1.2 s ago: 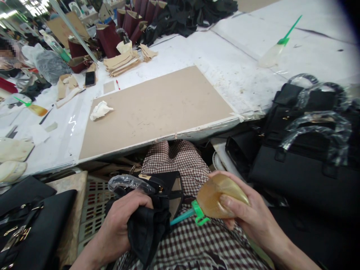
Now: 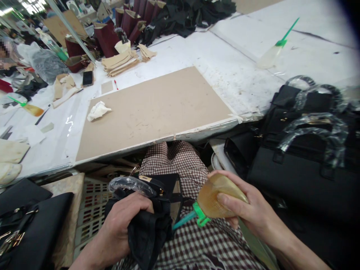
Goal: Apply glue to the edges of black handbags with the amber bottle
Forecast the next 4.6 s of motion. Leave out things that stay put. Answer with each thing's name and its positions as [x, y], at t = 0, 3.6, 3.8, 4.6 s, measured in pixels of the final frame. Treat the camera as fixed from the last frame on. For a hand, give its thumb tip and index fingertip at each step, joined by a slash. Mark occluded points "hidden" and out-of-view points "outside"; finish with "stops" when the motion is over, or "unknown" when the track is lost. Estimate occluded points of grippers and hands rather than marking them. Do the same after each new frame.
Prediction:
amber glue bottle with green nozzle: [219, 198] hidden hidden [276, 249]
black handbag with wrapped handles: [151, 208] [225, 37] stops
black handbag with wrapped handles: [307, 171] outside [287, 79] [151, 195]

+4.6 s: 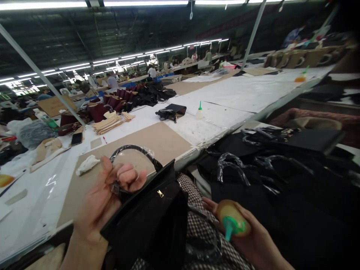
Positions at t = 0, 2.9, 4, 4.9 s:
amber glue bottle with green nozzle: [232, 218] [213, 220] [231, 202] [186, 185]
black handbag with wrapped handles: [151, 221] [173, 203] [165, 203] [173, 227]
left hand: [107, 160]/[111, 176] [164, 203]/[169, 201] [162, 191]/[157, 181] [175, 224]/[181, 219]
right hand: [236, 206]/[218, 205] [223, 205]/[199, 223] [234, 188]/[210, 197] [187, 170]/[178, 180]

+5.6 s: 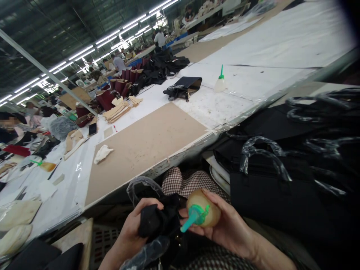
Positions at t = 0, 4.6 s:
amber glue bottle with green nozzle: [202, 209] [198, 182]
black handbag with wrapped handles: [163, 229] [156, 219]
left hand: [157, 220]/[159, 209] [152, 187]/[152, 186]
right hand: [202, 192]/[191, 200] [193, 188]/[192, 170]

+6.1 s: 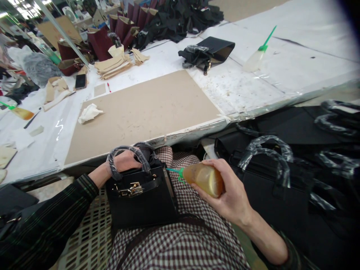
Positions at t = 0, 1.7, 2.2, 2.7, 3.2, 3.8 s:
amber glue bottle with green nozzle: [204, 179] [204, 190] [219, 189] [197, 185] [197, 189] [198, 194]
black handbag with wrapped handles: [141, 197] hidden [147, 216] [144, 226] [143, 228] [142, 232]
right hand: [194, 184]/[203, 163] [199, 192]/[198, 176] [213, 189]/[217, 176] [190, 188]/[194, 171] [190, 193]/[193, 175] [192, 194]/[194, 181]

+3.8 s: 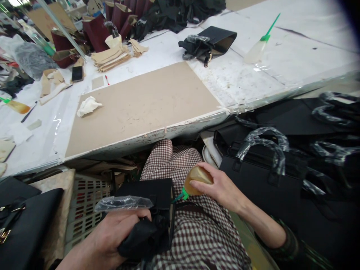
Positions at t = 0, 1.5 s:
amber glue bottle with green nozzle: [197, 181] [206, 194]
right hand: [192, 180]/[193, 169] [202, 189]/[198, 185]

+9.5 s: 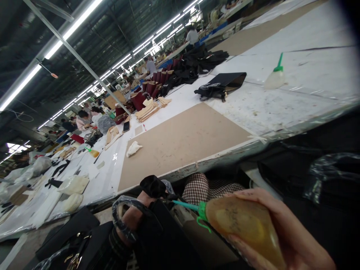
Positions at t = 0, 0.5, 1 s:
amber glue bottle with green nozzle: [245, 225] [241, 225] [267, 214]
right hand: [232, 233]/[237, 199] [232, 236]/[236, 201] [259, 214]/[259, 190]

